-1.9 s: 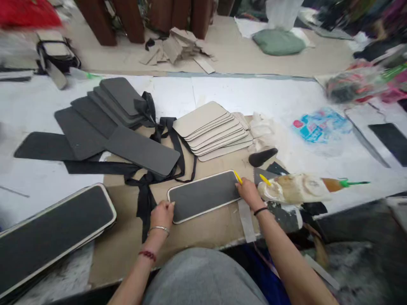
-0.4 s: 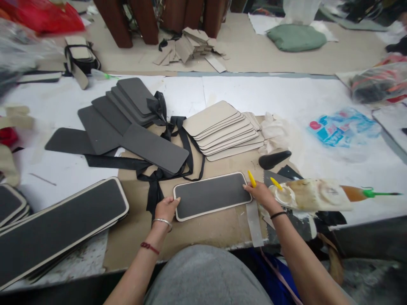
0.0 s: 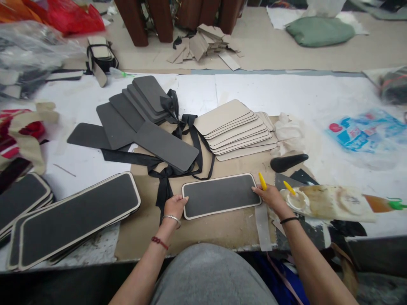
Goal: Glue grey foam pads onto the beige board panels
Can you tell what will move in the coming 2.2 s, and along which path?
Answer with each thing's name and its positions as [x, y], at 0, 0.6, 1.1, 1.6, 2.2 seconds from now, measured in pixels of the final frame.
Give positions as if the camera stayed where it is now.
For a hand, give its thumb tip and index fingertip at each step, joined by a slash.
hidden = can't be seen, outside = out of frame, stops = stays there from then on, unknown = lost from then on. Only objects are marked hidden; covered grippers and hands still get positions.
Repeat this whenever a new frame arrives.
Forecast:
beige panel topped with grey foam pad: [221, 196] [218, 197] [217, 198] [219, 201] [168, 210]
yellow-handled glue brush: [263, 183] [263, 183] [260, 184] [268, 187] [239, 193]
left hand: [189, 197]/[184, 203] [188, 198]/[185, 201] [187, 200]/[184, 203] [186, 200]/[184, 201] [96, 218]/[100, 218]
right hand: [252, 188]/[258, 194] [252, 188]/[258, 192] [251, 190]/[257, 195] [257, 192]/[262, 197] [217, 195]/[226, 202]

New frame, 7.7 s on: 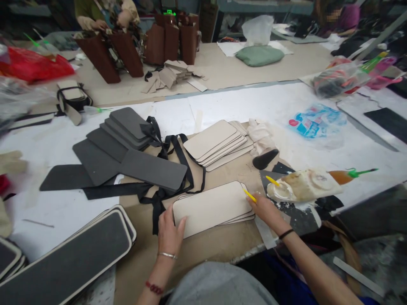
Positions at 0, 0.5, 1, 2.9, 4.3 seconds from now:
yellow-handled glue brush: [251, 197] [249, 199] [254, 198] [314, 195] [292, 208]
left hand: [185, 215]/[177, 204] [182, 215]/[178, 210] [185, 219]/[178, 215] unknown
right hand: [248, 197]/[251, 199] [248, 201]/[252, 204] [253, 197]/[254, 201] [307, 192]/[304, 194] [277, 203]/[274, 202]

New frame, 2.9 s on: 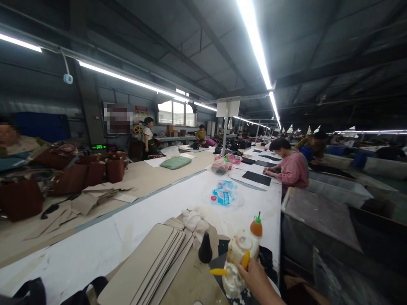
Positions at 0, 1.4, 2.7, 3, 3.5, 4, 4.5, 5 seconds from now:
yellow-handled glue brush: [245, 262] [234, 297] [211, 290] outside outside outside outside outside
right hand: [240, 263]/[241, 267] [220, 304]/[224, 303] [202, 294]/[207, 298] outside outside outside outside outside

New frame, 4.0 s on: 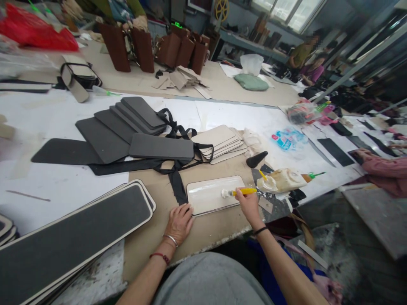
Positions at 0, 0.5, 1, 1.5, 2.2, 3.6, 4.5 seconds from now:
yellow-handled glue brush: [242, 192] [261, 190] [237, 200] [255, 196] [212, 186] [215, 191] [268, 190]
right hand: [235, 189]/[234, 192] [256, 186]/[252, 190] [231, 198]/[226, 200] [250, 193]/[246, 196] [207, 183]/[204, 187] [213, 189]/[209, 193] [263, 187]/[259, 189]

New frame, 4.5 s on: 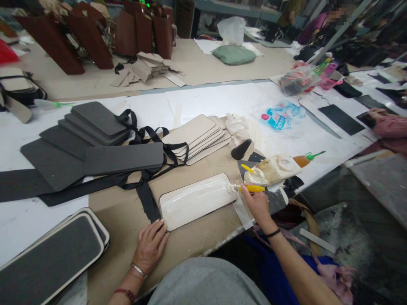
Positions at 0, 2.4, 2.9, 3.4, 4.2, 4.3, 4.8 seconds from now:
yellow-handled glue brush: [251, 188] hidden hidden [252, 213] [232, 188] stops
grey foam pad: [124, 158] hidden hidden [204, 222] [198, 201] stops

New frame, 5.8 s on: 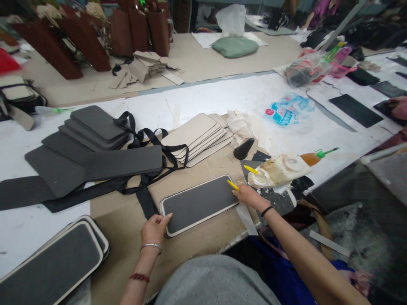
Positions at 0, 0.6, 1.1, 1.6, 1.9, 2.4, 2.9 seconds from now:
yellow-handled glue brush: [234, 186] [240, 183] [231, 187] [230, 187] [230, 187] [234, 186] [189, 200]
beige board panel: [200, 204] [196, 205] [189, 210] [189, 210] [189, 210] [189, 212] [75, 287]
grey foam pad: [200, 205] [200, 201] [193, 206] [192, 206] [193, 207] [194, 206] [123, 245]
left hand: [171, 214]/[165, 225] [165, 216]/[161, 219] [157, 219]/[154, 226] [158, 219]/[154, 225] [157, 218]/[154, 224] [153, 219]/[150, 226] [22, 300]/outside
right hand: [234, 191]/[238, 193] [235, 187]/[237, 192] [225, 194]/[231, 199] [224, 194]/[231, 199] [224, 196]/[232, 199] [226, 194]/[234, 197] [165, 214]/[180, 213]

